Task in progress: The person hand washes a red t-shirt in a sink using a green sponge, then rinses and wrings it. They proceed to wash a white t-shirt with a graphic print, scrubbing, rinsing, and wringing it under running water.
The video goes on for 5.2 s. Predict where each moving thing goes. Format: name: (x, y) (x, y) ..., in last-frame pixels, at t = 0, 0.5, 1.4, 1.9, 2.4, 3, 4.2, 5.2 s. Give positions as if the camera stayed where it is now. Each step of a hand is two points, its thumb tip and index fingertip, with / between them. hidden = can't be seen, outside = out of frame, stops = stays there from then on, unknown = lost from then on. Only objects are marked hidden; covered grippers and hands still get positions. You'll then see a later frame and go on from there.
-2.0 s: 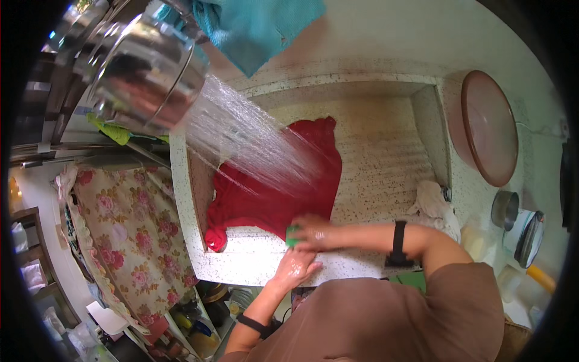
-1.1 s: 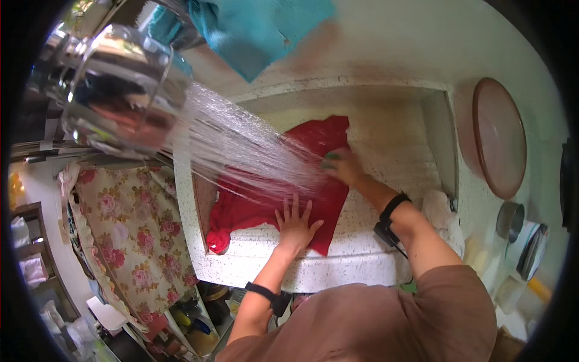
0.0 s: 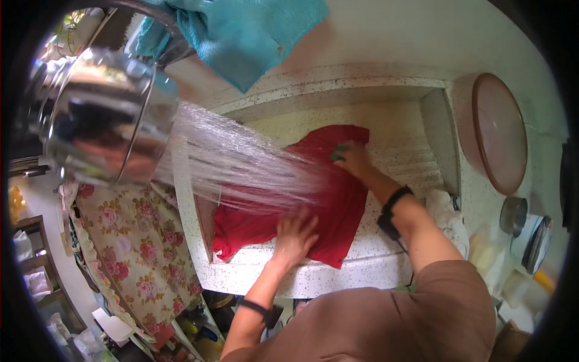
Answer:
red t-shirt: (303, 197) (314, 201) (313, 193) (309, 198) (306, 213) (293, 214) (301, 219) (290, 226)
green scrubbing sponge: (340, 153) (358, 141) (313, 215) (292, 236) (340, 208) (344, 202) (352, 137) (342, 184)
left hand: (320, 247)/(316, 230) (313, 272)/(315, 256) (307, 262)/(307, 241) (299, 274)/(297, 253) (304, 197)/(304, 180) (307, 238)/(304, 218) (302, 257)/(301, 239) (263, 195)/(272, 179)
right hand: (340, 159)/(342, 151) (341, 164)/(343, 159) (323, 220)/(321, 210) (310, 189)/(315, 184) (340, 210)/(343, 191) (329, 217)/(334, 201) (343, 152)/(349, 148) (340, 191)/(347, 167)

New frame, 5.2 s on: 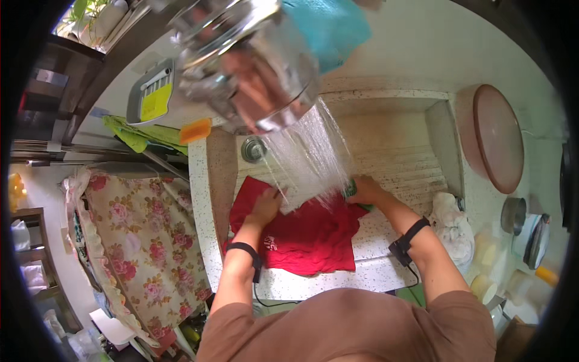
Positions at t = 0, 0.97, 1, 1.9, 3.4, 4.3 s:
red t-shirt: (303, 231) (330, 171) (331, 172) (312, 176) (316, 177) (304, 185)
green scrubbing sponge: (353, 190) (417, 183) (415, 183) (321, 204) (374, 170) (359, 154)
left hand: (277, 200)/(286, 185) (310, 250)/(313, 243) (314, 256)/(315, 249) (322, 264)/(312, 245) (298, 234)/(284, 212) unknown
right hand: (352, 197)/(358, 174) (407, 190)/(430, 164) (404, 194)/(428, 168) (328, 203)/(327, 197) (362, 176)/(364, 169) (344, 167)/(342, 161)

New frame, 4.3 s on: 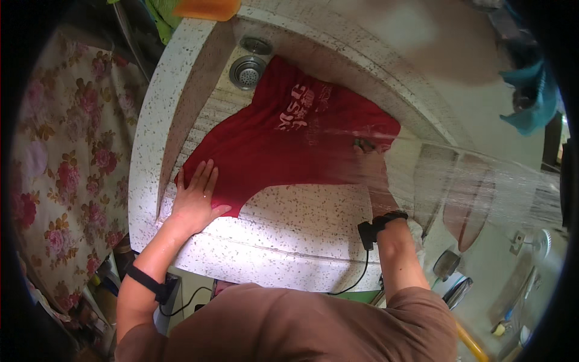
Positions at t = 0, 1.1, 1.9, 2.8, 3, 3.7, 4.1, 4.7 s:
red t-shirt: (285, 143) (272, 145) (280, 141) (283, 153) (283, 153) (291, 162) (297, 158) (293, 161)
green scrubbing sponge: (364, 145) hidden (247, 183) (363, 200) (361, 196) (283, 178) (272, 202) (358, 168)
right hand: (341, 148)/(341, 141) (306, 166)/(308, 158) (275, 184)/(274, 171) (355, 205)/(361, 195) (347, 203)/(352, 191) (291, 182)/(290, 174) (312, 169)/(308, 163) (338, 179)/(340, 175)

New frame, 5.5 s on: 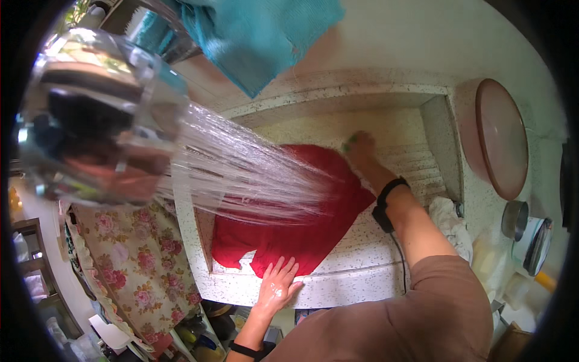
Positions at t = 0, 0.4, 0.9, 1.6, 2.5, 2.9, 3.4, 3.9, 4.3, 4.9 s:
red t-shirt: (289, 208) (287, 201) (320, 193) (288, 210) (289, 203) (312, 198) (294, 201) (303, 190) (308, 189) (314, 208)
green scrubbing sponge: (349, 145) (340, 166) (348, 220) (339, 158) (339, 157) (373, 182) (361, 165) (357, 157) (392, 156) (273, 255)
left hand: (300, 283)/(296, 265) (330, 239)/(315, 218) (270, 239)/(284, 226) (286, 277)/(290, 272) (313, 265)/(291, 238) (305, 259)/(308, 244) (262, 269)/(268, 260) (259, 269)/(263, 263) (262, 270)/(263, 263) (290, 275)/(291, 262)
right hand: (338, 156)/(340, 154) (335, 176)/(341, 158) (344, 225)/(357, 220) (333, 165)/(341, 157) (325, 141)/(326, 148) (366, 182)/(366, 182) (357, 171)/(355, 165) (344, 166)/(344, 162) (372, 158)/(375, 152) (293, 250)/(291, 239)

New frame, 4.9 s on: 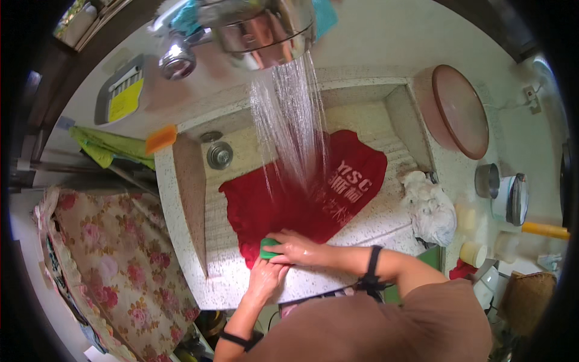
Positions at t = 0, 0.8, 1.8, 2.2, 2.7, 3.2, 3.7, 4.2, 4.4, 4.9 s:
red t-shirt: (300, 197) (304, 192) (320, 195) (314, 206) (322, 222) (308, 222) (305, 216) (277, 217) (284, 217) (285, 214)
green scrubbing sponge: (269, 249) (360, 144) (278, 231) (333, 149) (308, 191) (326, 164) (386, 177) (283, 236) (324, 186) (374, 120)
left hand: (287, 268)/(286, 255) (271, 257)/(268, 247) (294, 272)/(289, 256) (293, 221)/(285, 209) (313, 268)/(301, 271) (281, 274)/(271, 279) (312, 242)/(308, 240) (308, 254)/(302, 243) (297, 263)/(292, 251) (303, 260)/(297, 247)
right hand: (288, 239)/(283, 230) (347, 148)/(354, 143) (280, 207)/(279, 195) (332, 154)/(334, 144) (311, 183)/(311, 173) (314, 185)/(316, 173) (358, 171)/(358, 173) (292, 241)/(281, 228) (305, 170)/(310, 166) (317, 167)/(320, 145)

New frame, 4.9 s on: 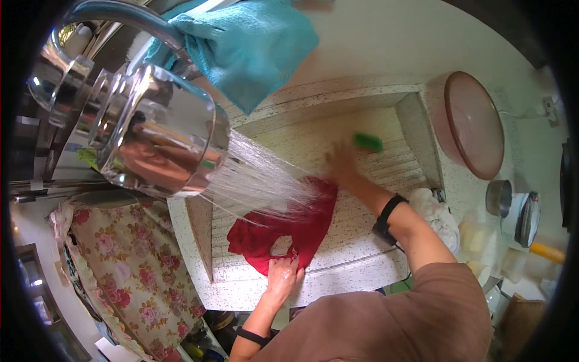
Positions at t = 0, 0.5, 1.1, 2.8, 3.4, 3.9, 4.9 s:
red t-shirt: (288, 224) (284, 230) (295, 228) (303, 220) (314, 230) (302, 223) (325, 220)
green scrubbing sponge: (367, 142) (367, 142) (367, 142) (367, 142) (367, 142) (367, 142) (380, 128)
left hand: (303, 271)/(298, 258) (334, 247)/(320, 224) (280, 215)/(268, 204) (289, 198)/(287, 190) (306, 227)/(310, 226) (290, 196)/(295, 191) (309, 208)/(308, 209)
right hand: (324, 177)/(327, 154) (298, 193)/(294, 179) (303, 189)/(307, 176) (295, 201)/(294, 194) (312, 225)/(318, 230) (303, 218)/(299, 207) (378, 134)/(381, 128)

